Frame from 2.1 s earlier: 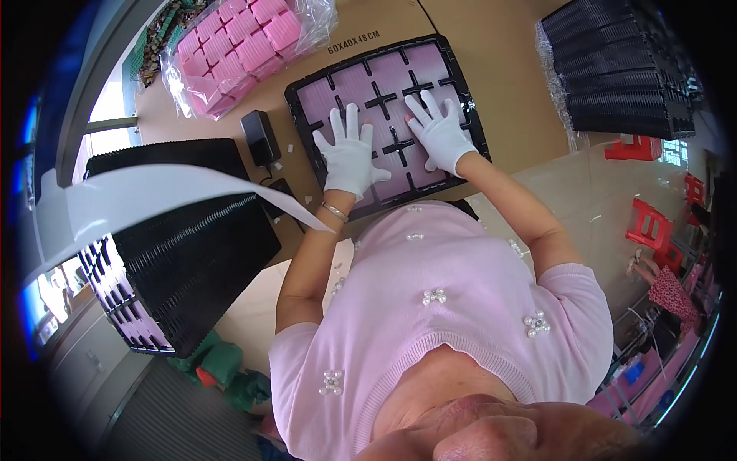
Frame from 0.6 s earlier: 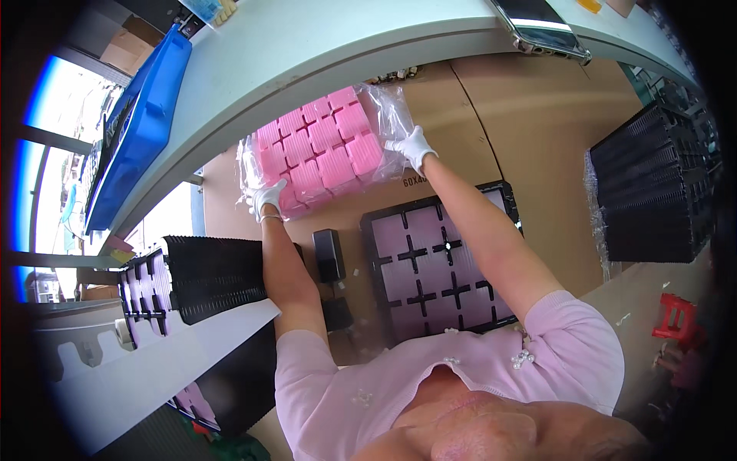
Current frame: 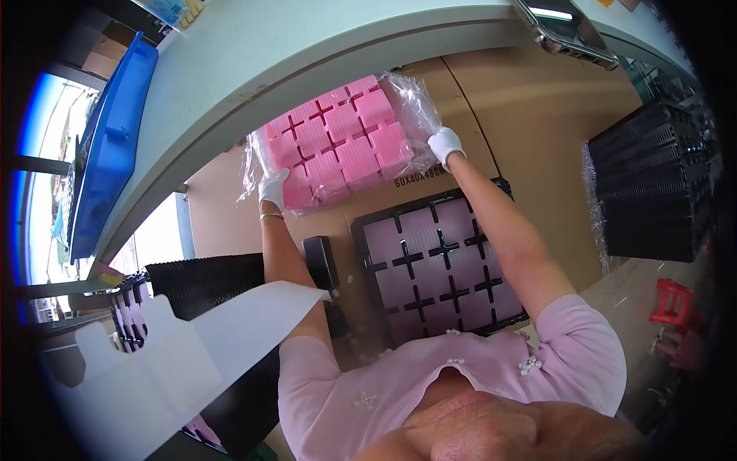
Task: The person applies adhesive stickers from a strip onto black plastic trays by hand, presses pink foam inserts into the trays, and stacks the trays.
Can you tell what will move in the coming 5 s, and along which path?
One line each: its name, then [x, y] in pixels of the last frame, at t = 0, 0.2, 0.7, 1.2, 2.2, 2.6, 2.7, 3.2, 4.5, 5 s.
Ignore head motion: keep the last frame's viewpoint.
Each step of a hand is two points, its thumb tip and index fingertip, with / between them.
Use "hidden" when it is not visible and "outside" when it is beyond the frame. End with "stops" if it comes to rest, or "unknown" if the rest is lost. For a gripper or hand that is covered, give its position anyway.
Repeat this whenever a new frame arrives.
bag of pink foam inserts: [336, 141] [373, 132] [398, 126] [395, 120] stops
black plastic tray: [691, 173] [691, 173] [691, 173] [691, 173] [691, 173] [682, 172] [681, 170] [686, 174] [670, 206] [495, 261]
left hand: [285, 168]/[282, 170] [319, 156]/[314, 158] [340, 153]/[324, 156] [342, 296]/[336, 283] [662, 183]/[651, 176] [675, 196]/[662, 174] [675, 200]/[666, 174] [693, 190]/[677, 175] [622, 173]/[618, 173] [366, 275]/[395, 262]
right hand: [432, 138]/[430, 133] [469, 136]/[467, 132] [508, 129]/[522, 112] [567, 265]/[569, 256] unknown

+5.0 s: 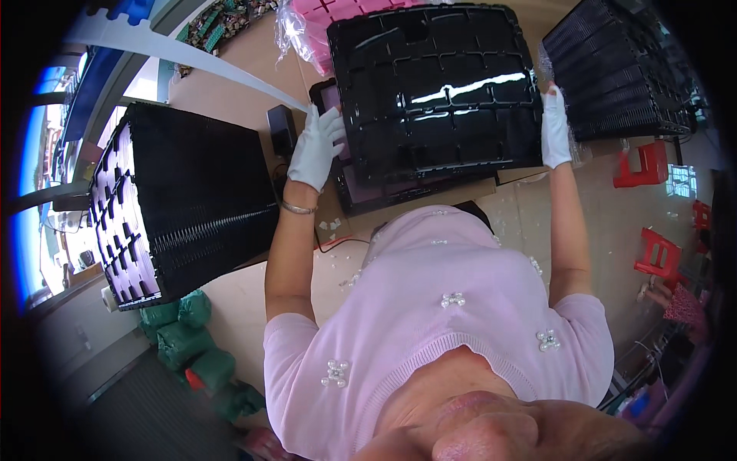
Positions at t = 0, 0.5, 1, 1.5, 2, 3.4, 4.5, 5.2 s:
black plastic tray: [435, 95] [400, 132] stops
white sticker strip: [190, 55] [190, 55] [190, 55] [190, 55] [190, 55] outside outside [199, 103]
left hand: [312, 105]/[344, 108] [303, 151]/[324, 155] [309, 149]/[321, 155] [311, 153]/[323, 158] [179, 195]/[157, 169] [300, 18]/outside outside [233, 133]/[229, 123]
right hand: [548, 90]/[548, 84] [486, 124]/[496, 116] [473, 118]/[483, 110] [473, 117]/[482, 111] [481, 85]/[487, 73] outside outside [344, 93]/[345, 97]

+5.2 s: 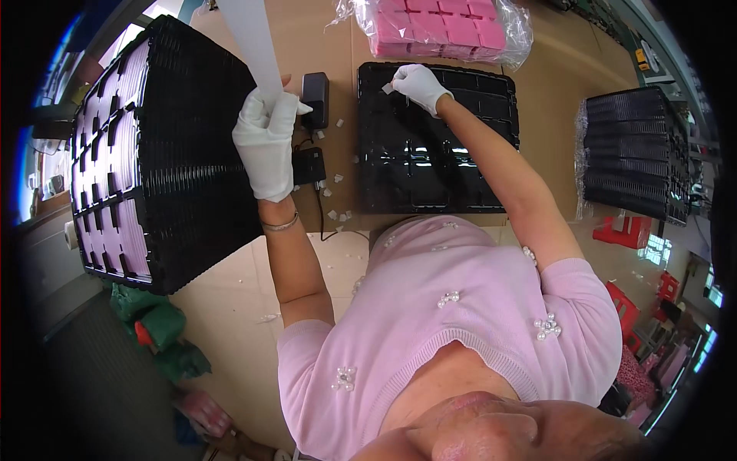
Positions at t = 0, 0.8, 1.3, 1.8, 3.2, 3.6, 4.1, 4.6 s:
white sticker strip: [253, 40] [274, 55] [285, 57] [313, 54] [364, 34] outside [390, 23] outside
left hand: [289, 92]/[284, 78] [283, 99]/[289, 90] [286, 99]/[294, 91] [284, 101]/[291, 94] [296, 96]/[304, 87] [301, 98]/[306, 91] [318, 93]/[326, 90] [437, 105]/[441, 109]
right hand: [397, 83]/[395, 87] [385, 79]/[388, 81] [388, 81]/[389, 80] [385, 80]/[388, 79] [387, 82]/[392, 78] [381, 82]/[387, 83] [470, 128]/[473, 129] [538, 268]/[537, 264]

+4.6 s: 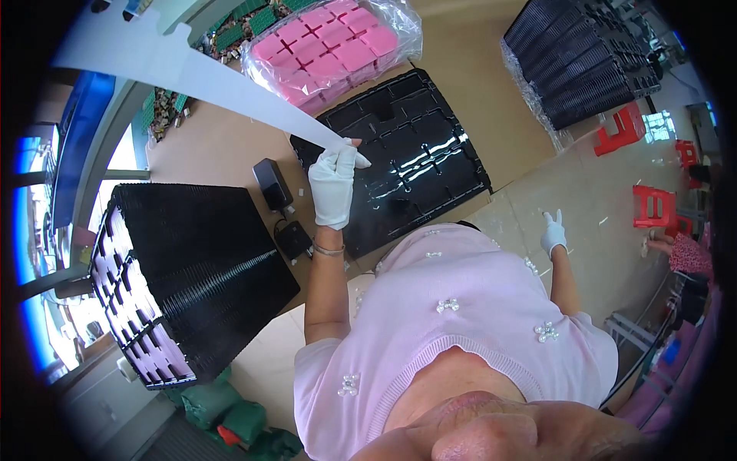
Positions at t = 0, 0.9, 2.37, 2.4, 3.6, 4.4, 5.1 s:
white sticker strip: [213, 83] [201, 87] outside outside [267, 31] [183, 66] [201, 42]
left hand: [351, 145]/[358, 144] [422, 156]/[428, 164] [399, 136]/[390, 149] [404, 136]/[395, 150] [405, 132]/[400, 130] [363, 102]/[360, 121] [389, 133]/[383, 126]
right hand: [551, 222]/[548, 219] [419, 154]/[415, 141] [438, 185]/[438, 187] [440, 185]/[439, 187] [414, 148]/[411, 153] [544, 228]/[549, 226] [451, 128]/[446, 121]

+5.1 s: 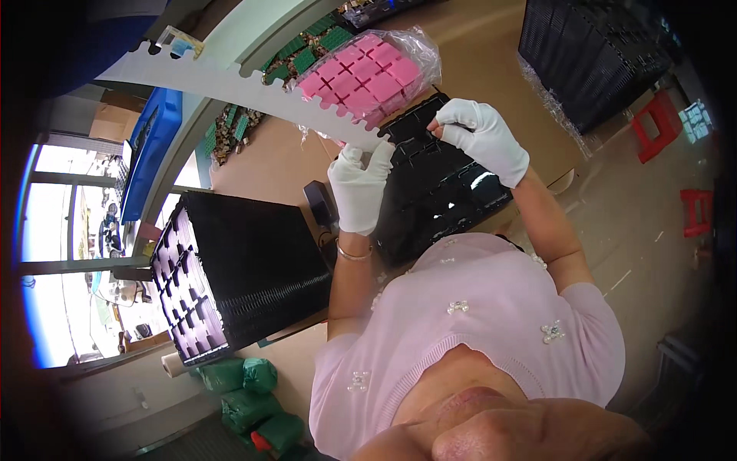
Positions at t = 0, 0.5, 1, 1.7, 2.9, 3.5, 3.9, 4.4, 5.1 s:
white sticker strip: [242, 90] [245, 96] [236, 107] [245, 152] [248, 133] [263, 136] [276, 132] [286, 132] [268, 120]
small white sticker: hidden hidden [419, 111] [445, 114] [447, 115] [447, 114] [448, 115] [446, 117] [577, 205]
left hand: [388, 146]/[383, 140] [394, 144]/[388, 143] [328, 128]/[330, 128] [298, 154]/[296, 148] [310, 154]/[306, 146] [311, 152]/[304, 142] [312, 148]/[308, 143] [314, 150]/[311, 146] [333, 130]/[330, 123]
right hand: [442, 136]/[437, 130] [393, 137]/[393, 131] [430, 108]/[432, 104] [446, 107]/[449, 108] [448, 109]/[450, 105] [448, 109]/[450, 107] [448, 112]/[451, 110] [448, 116]/[451, 116] [584, 208]/[584, 207]

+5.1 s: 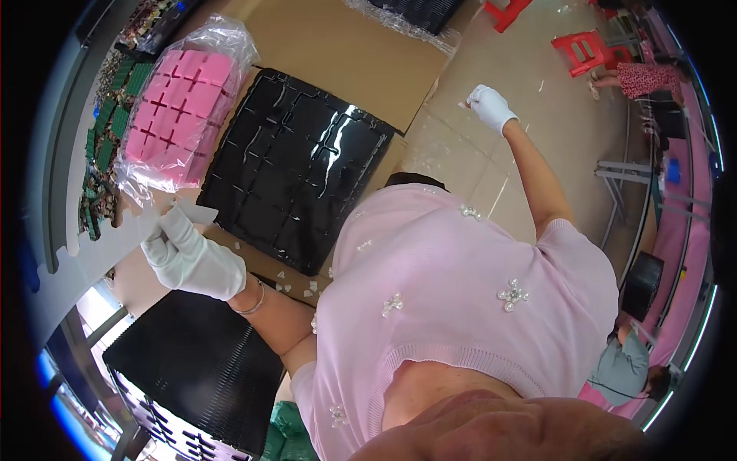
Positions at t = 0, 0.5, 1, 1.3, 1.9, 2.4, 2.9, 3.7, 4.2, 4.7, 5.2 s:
white sticker strip: [98, 256] [61, 246] [54, 242] [54, 246] [169, 303] [189, 312] [191, 309] hidden hidden [132, 315] [129, 310]
small white sticker: hidden hidden hidden [199, 178] [275, 227] [295, 242] [297, 240] hidden hidden hidden hidden
left hand: [163, 209]/[156, 200] [199, 184]/[193, 178] [203, 189]/[201, 197] [179, 196]/[181, 204] [163, 304]/[162, 305] stops
right hand: [472, 104]/[471, 103] [386, 82]/[385, 78] [211, 181]/[205, 173] [218, 179]/[213, 174] [273, 216]/[274, 215] [293, 235]/[294, 232] [296, 239]/[295, 229] [294, 237]/[294, 231] [296, 235]/[299, 231] [293, 242]/[296, 236] [297, 239]/[299, 239]

